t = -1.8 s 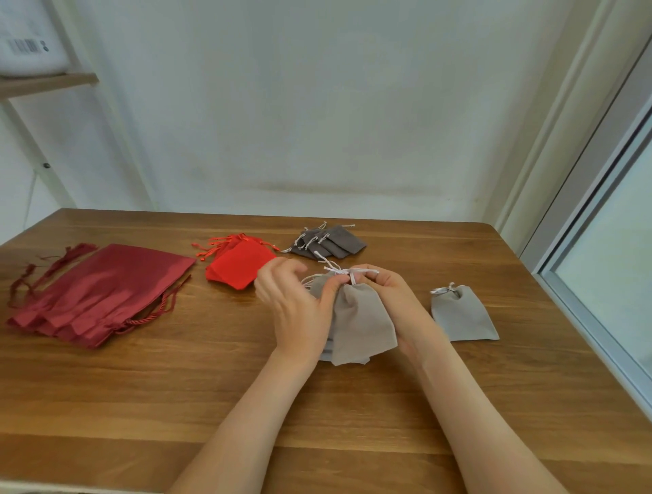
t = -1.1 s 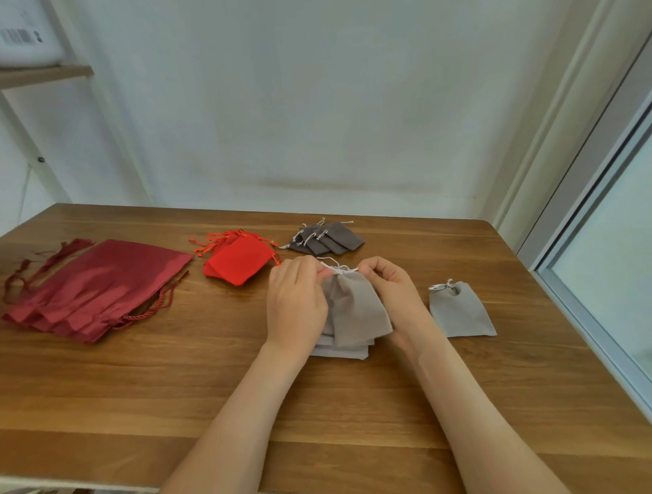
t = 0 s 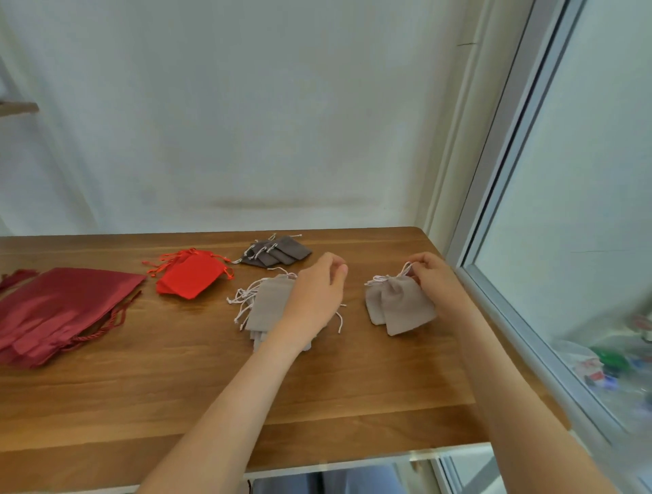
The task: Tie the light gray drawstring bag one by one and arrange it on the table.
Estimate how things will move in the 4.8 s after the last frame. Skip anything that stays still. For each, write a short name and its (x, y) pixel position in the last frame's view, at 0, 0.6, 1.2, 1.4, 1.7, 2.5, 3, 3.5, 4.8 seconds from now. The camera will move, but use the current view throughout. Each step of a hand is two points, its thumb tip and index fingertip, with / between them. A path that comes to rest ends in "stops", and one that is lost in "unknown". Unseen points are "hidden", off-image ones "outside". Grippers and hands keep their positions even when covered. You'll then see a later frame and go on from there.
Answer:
light gray drawstring bag: (269, 305) (269, 305) (272, 304) (266, 300) (265, 300) (274, 310) (269, 306) (284, 306) (270, 293)
left hand: (343, 262)/(346, 263) (254, 290)/(245, 276) (256, 280)/(252, 294) (253, 270)/(239, 243) (259, 269)/(256, 271) (224, 276)/(227, 306) (256, 254)/(259, 277) (275, 262)/(280, 275) (276, 260)/(283, 270)
right hand: (418, 264)/(404, 262) (368, 257)/(362, 255) (295, 278)/(293, 273) (292, 265)/(282, 267) (290, 266)/(285, 260) (337, 274)/(328, 286) (315, 259)/(306, 269) (294, 266)/(283, 265) (297, 261)/(291, 258)

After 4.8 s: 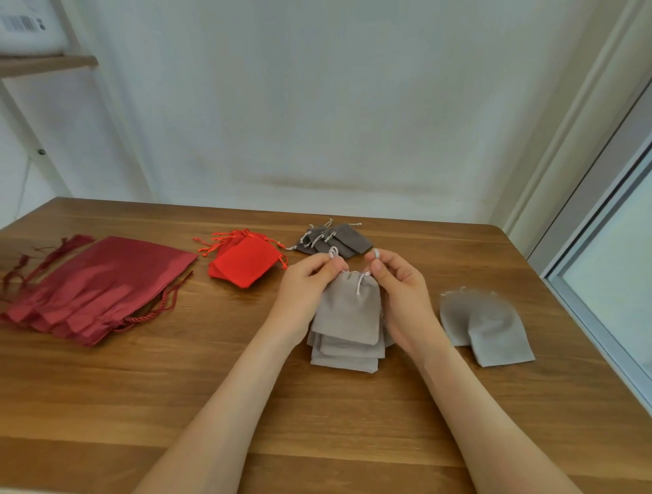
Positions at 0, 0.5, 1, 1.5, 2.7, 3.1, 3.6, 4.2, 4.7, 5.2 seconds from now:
light gray drawstring bag: (349, 308) (348, 321) (354, 328) (347, 317) (349, 318) (354, 322) (352, 322) (361, 311) (426, 305) (552, 362)
left hand: (345, 258)/(353, 271) (350, 269)/(352, 287) (361, 274)/(354, 284) (345, 263)/(346, 282) (339, 274)/(345, 276) (346, 264)/(347, 270) (349, 266)/(349, 271) (333, 270)/(344, 270) (381, 252)/(376, 264) (492, 304)/(464, 281)
right hand: (369, 261)/(363, 258) (358, 271)/(348, 264) (358, 278)/(358, 268) (350, 271)/(359, 255) (353, 277)/(335, 272) (353, 275)/(344, 281) (354, 276)/(350, 280) (371, 276)/(370, 277) (412, 248)/(402, 260) (509, 313)/(505, 297)

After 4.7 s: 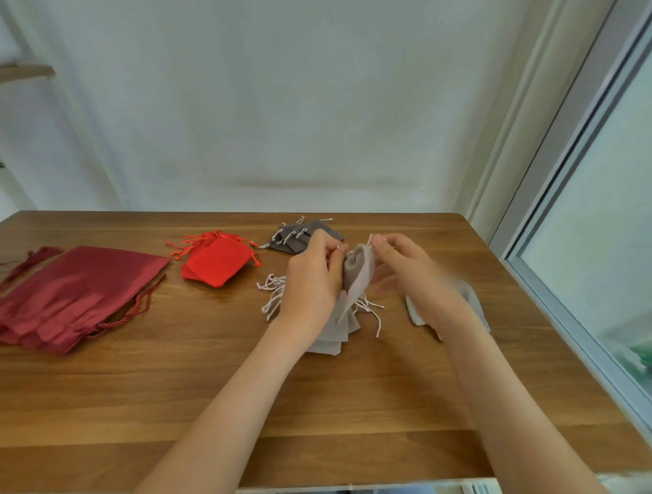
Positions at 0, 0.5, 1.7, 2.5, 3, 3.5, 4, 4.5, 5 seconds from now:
light gray drawstring bag: (357, 275) (482, 323) (397, 304) stops
light gray drawstring bag: hidden (318, 310) (313, 304) (313, 302) (319, 299) (329, 313) (338, 312) (334, 311) (324, 326)
left hand: (343, 242)/(339, 253) (447, 283)/(423, 264) (289, 272)/(287, 278) (261, 265)/(267, 288) (250, 257)/(259, 284) (314, 247)/(316, 259) (328, 267)/(336, 281) (315, 266)/(319, 285) (315, 267)/(310, 293)
right hand: (370, 235)/(363, 249) (465, 290)/(462, 277) (330, 271)/(317, 265) (349, 267)/(341, 277) (366, 259)/(354, 267) (311, 276)/(311, 282) (325, 263)/(322, 266) (318, 265)/(320, 270) (315, 275)/(311, 277)

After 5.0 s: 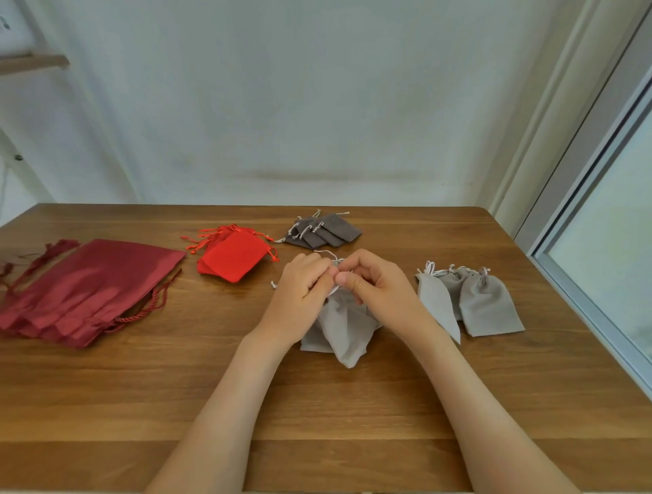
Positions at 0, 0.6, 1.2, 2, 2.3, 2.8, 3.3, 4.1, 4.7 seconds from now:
light gray drawstring bag: (346, 326) (346, 316) (344, 314) (332, 290) (331, 298) (335, 311) stops
left hand: (337, 264)/(331, 291) (337, 269)/(336, 274) (336, 262)/(339, 266) (308, 241)/(316, 244) (302, 241)/(311, 248) (328, 260)/(337, 265) (337, 269)/(351, 278) (331, 261)/(337, 288) (336, 266)/(341, 282)
right hand: (336, 272)/(333, 274) (346, 256)/(342, 265) (346, 258)/(344, 268) (354, 269)/(356, 261) (367, 257)/(363, 282) (344, 264)/(338, 271) (345, 274)/(334, 260) (340, 276)/(333, 277) (340, 279)/(356, 247)

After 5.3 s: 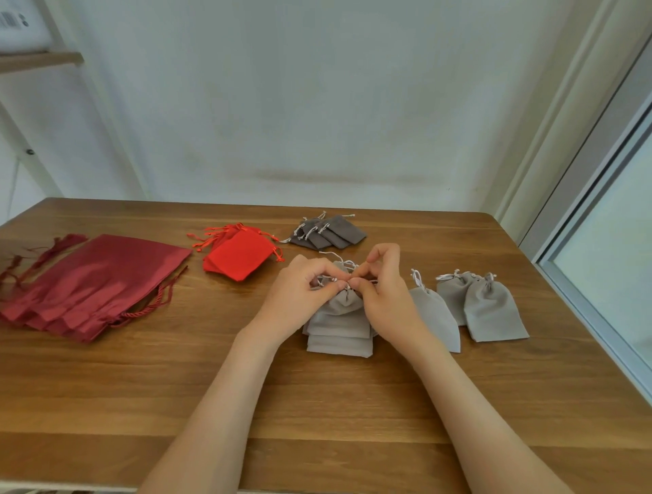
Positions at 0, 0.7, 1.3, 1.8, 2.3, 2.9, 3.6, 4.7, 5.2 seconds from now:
light gray drawstring bag: (342, 313) (340, 317) (343, 317) (355, 297) (439, 301) (449, 295) (461, 287) stops
light gray drawstring bag: (340, 344) (340, 344) (340, 344) (340, 344) (340, 344) (340, 344) (343, 315) (339, 299) (344, 249)
left hand: (344, 282)/(350, 278) (335, 260)/(336, 270) (342, 266)/(343, 272) (333, 266)/(335, 276) (406, 257)/(402, 266) (331, 268)/(328, 258) (324, 264)/(323, 266) (305, 255)/(298, 285) (262, 246)/(274, 267)
right hand: (357, 277)/(366, 261) (346, 266)/(327, 270) (348, 269)/(341, 277) (381, 262)/(380, 271) (421, 252)/(427, 243) (431, 265)/(417, 248) (355, 270)/(345, 272) (360, 266)/(351, 260) (388, 265)/(377, 269)

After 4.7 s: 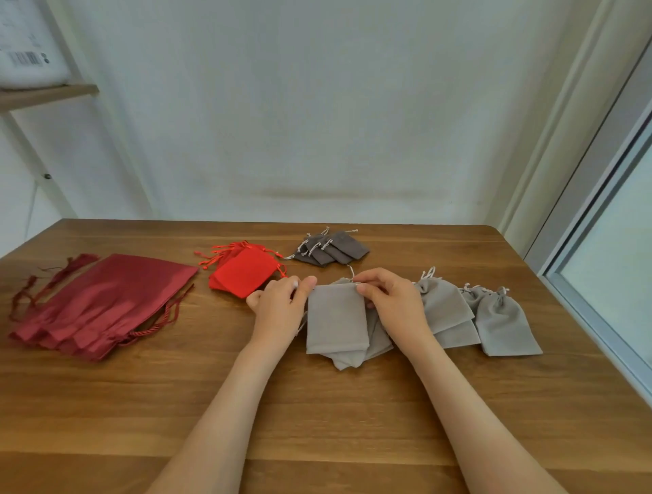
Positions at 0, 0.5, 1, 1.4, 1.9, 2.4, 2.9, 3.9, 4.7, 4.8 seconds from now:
light gray drawstring bag: (337, 319) (342, 269) (352, 310) (353, 312) (346, 312) (322, 332) (338, 323) (329, 331) stops
left hand: (307, 272)/(301, 302) (265, 264)/(277, 285) (301, 275)/(309, 261) (316, 291)/(317, 298) (310, 279)/(311, 292) (307, 267)/(295, 294) (324, 275)/(329, 280) (333, 282)/(340, 287) (333, 282)/(340, 284) (331, 280)/(337, 289)
right hand: (362, 283)/(353, 276) (390, 281)/(379, 285) (388, 269)/(379, 286) (390, 272)/(382, 279) (391, 274)/(382, 280) (351, 276)/(346, 280) (368, 261)/(362, 269) (342, 291)/(323, 281) (343, 288)/(334, 287) (341, 290)/(334, 288)

